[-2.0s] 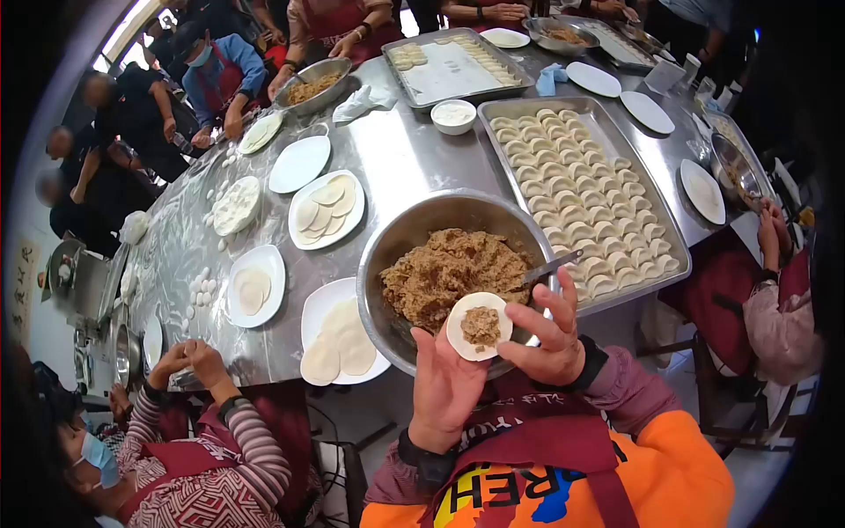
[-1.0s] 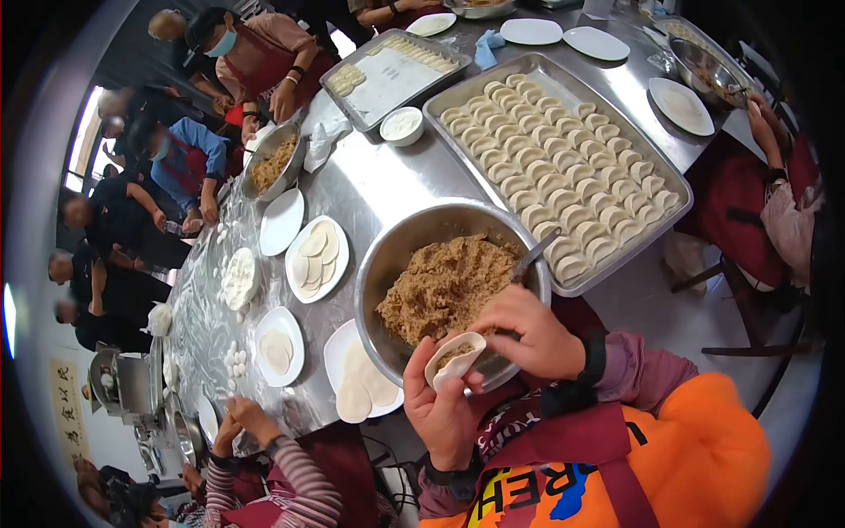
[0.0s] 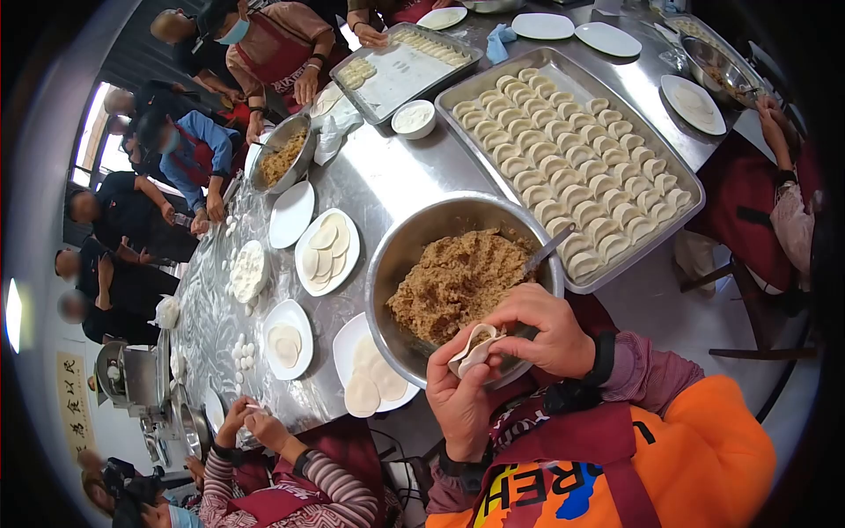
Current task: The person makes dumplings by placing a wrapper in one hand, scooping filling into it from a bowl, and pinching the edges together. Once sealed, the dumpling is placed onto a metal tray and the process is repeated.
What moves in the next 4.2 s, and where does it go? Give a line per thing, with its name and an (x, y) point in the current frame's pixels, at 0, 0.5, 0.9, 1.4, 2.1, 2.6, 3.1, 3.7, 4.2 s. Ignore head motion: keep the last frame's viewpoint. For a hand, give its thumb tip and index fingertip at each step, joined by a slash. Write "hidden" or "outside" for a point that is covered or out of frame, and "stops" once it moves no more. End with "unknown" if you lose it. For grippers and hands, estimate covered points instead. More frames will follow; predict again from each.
left hand: (483, 366)/(460, 335) (482, 362)/(465, 334) (495, 364)/(483, 335) (484, 363)/(469, 331) (486, 361)/(475, 330) (482, 359)/(447, 320) (480, 358)/(470, 330) (473, 356)/(464, 329) (471, 352)/(458, 323)
right hand: (495, 346)/(500, 333) (499, 347)/(499, 336) (503, 350)/(505, 341) (495, 355)/(497, 346) (492, 353)/(491, 344) (488, 352)/(487, 342) (481, 350)/(480, 340) (479, 351)/(478, 342) (478, 353)/(475, 346)

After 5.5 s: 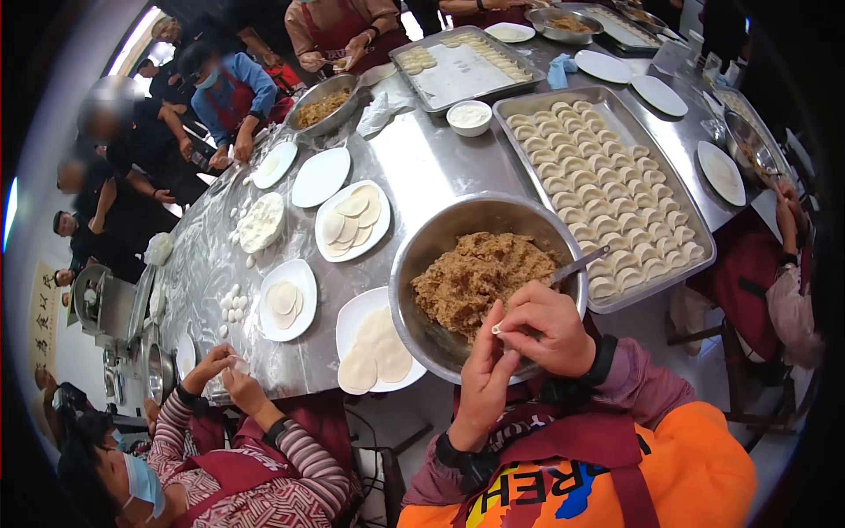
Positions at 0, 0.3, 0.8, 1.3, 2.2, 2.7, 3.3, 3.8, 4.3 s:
dumpling wrapper with filling: (498, 331) (511, 337) (508, 347) (513, 344) (538, 336) (518, 350) hidden hidden (591, 348)
left hand: (514, 350)/(492, 304) (511, 346)/(482, 300) (522, 349)/(508, 320) (525, 354)/(508, 321) (476, 338)/(532, 310) (478, 324)/(532, 312) (460, 330)/(507, 317) (456, 342)/(516, 325) (535, 353)/(539, 321)
right hand: (506, 336)/(506, 327) (504, 340)/(487, 320) (514, 344)/(507, 338) (521, 335)/(513, 326) (548, 325)/(538, 315) (526, 342)/(516, 338) (504, 373)/(506, 367) (516, 370)/(502, 359) (588, 351)/(578, 330)

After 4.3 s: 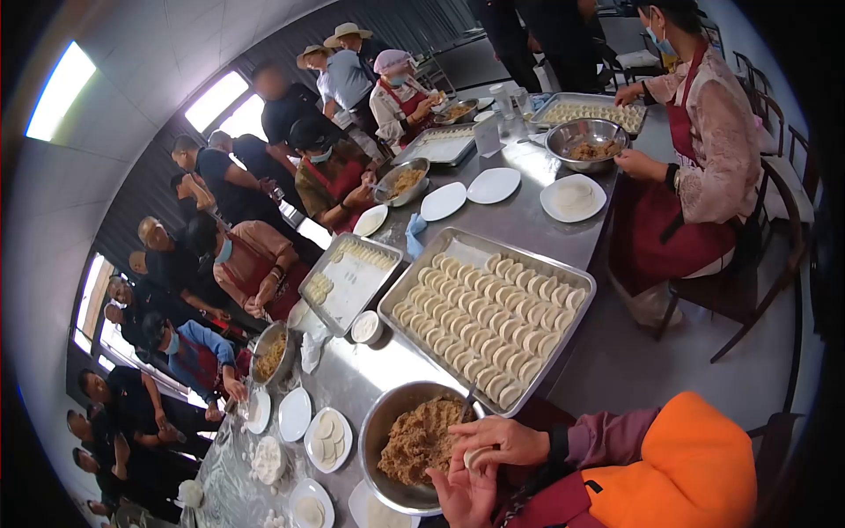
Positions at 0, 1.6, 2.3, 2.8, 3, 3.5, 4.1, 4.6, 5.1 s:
dumpling wrapper with filling: (477, 457) hidden hidden (478, 257) stops
round dumpling wrapper: outside outside outside outside outside outside (350, 498) (382, 498) (382, 510)
left hand: (456, 474)/(460, 451) (339, 517)/(345, 501) outside outside outside outside outside (379, 511)/(380, 493) (380, 513)/(378, 502)
right hand: (476, 459)/(461, 451) (484, 257)/(482, 256) (486, 228)/(475, 229) (478, 352)/(467, 352) (421, 457)/(406, 458) outside (355, 495)/(346, 491) (390, 452)/(367, 441) (450, 405)/(443, 396)

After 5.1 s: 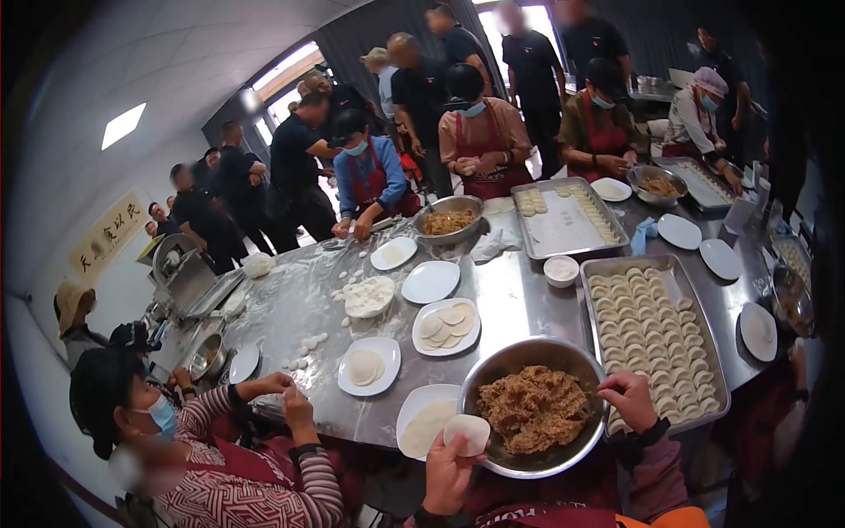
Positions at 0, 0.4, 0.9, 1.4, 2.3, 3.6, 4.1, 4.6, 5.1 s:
round dumpling wrapper: (466, 434) (456, 444) (464, 426) (454, 419) (463, 428) (516, 416) (518, 418) (513, 408) (511, 407)
metal filling spatula: (593, 399) (568, 411) (580, 405) (586, 399) (598, 397) (570, 404) (542, 438) (545, 419) (578, 412)
left hand: (459, 434)/(464, 423) (452, 445)/(452, 432) (450, 428)/(461, 414) (427, 420)/(449, 404) (426, 429)/(450, 415) (473, 415)/(506, 404) (471, 416)/(517, 404) (467, 408)/(507, 394) (461, 409)/(497, 394)
right hand: (600, 397)/(602, 386) (571, 412)/(574, 406) (584, 410)/(584, 406) (595, 405)/(593, 401) (607, 402)/(607, 396) (613, 392)/(599, 392) (563, 465)/(552, 452) (584, 434)/(576, 424) (617, 406)/(604, 401)

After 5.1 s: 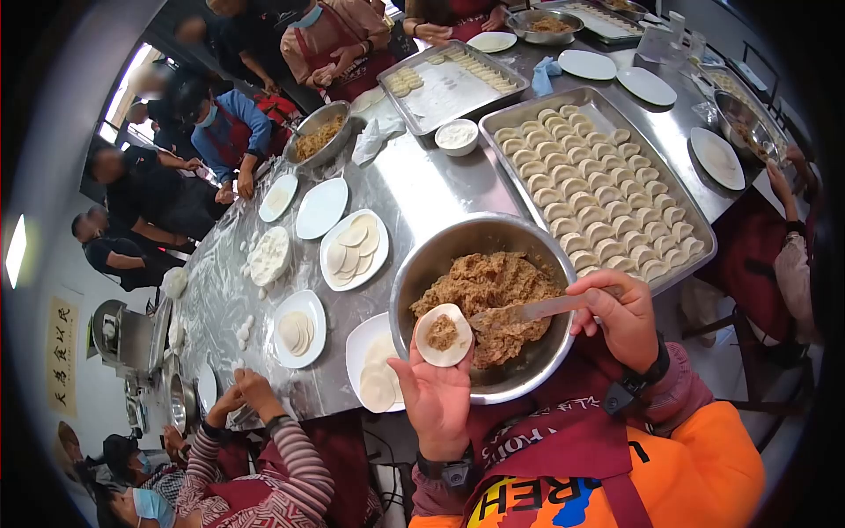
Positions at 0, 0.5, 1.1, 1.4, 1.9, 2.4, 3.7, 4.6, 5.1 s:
round dumpling wrapper: (444, 335) (470, 342) (445, 338) (485, 340) (455, 352) (444, 349) (462, 355) (380, 362) (457, 352)
metal filling spatula: (539, 309) (504, 346) (533, 349) (515, 336) (548, 306) (502, 340) (513, 334) (556, 293) (557, 282)
left hand: (383, 360)/(424, 318) (394, 368)/(461, 318) (378, 367)/(437, 319) (406, 365)/(475, 322) (387, 378)/(444, 332) (386, 371)/(429, 327) (399, 363)/(452, 328) (337, 381)/(371, 344) (390, 368)/(448, 328)
right hand: (590, 292)/(568, 288) (549, 378)/(533, 374) (591, 378)/(581, 373) (561, 286)/(545, 296) (594, 264)/(582, 273) (550, 370)/(538, 367) (567, 324)/(557, 313) (617, 318)/(604, 314) (574, 281)/(571, 245)

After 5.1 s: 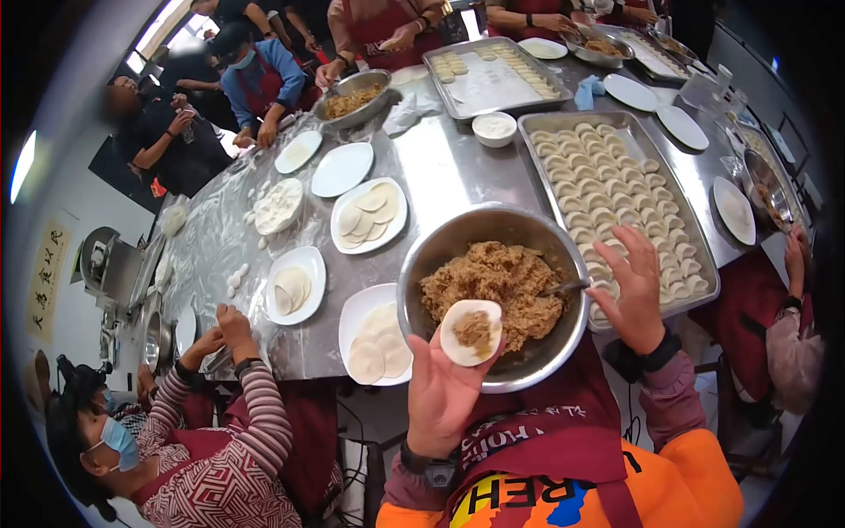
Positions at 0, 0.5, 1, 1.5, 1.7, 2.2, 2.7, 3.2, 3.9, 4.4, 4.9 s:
round dumpling wrapper: (471, 331) (513, 339) (509, 340) (499, 327) (498, 326) (506, 328) (507, 334) (512, 333) (512, 329) (526, 328) (510, 324)
left hand: (403, 335)/(464, 307) (453, 334)/(506, 313) (526, 351)/(509, 315) (503, 337)/(485, 302) (504, 339)/(488, 303) (516, 338)/(499, 305) (515, 337)/(511, 314) (513, 334)/(512, 309) (514, 334)/(507, 304) (524, 341)/(519, 307) (517, 335)/(508, 299)
right hand: (594, 285)/(600, 248) (539, 348)/(548, 348) (521, 331)/(528, 322) (518, 353)/(519, 319) (525, 339)/(528, 314) (531, 333)/(540, 320) (532, 332)/(538, 322) (538, 333)/(542, 324) (534, 332)/(539, 321) (530, 328)/(540, 318) (523, 324)/(532, 319)

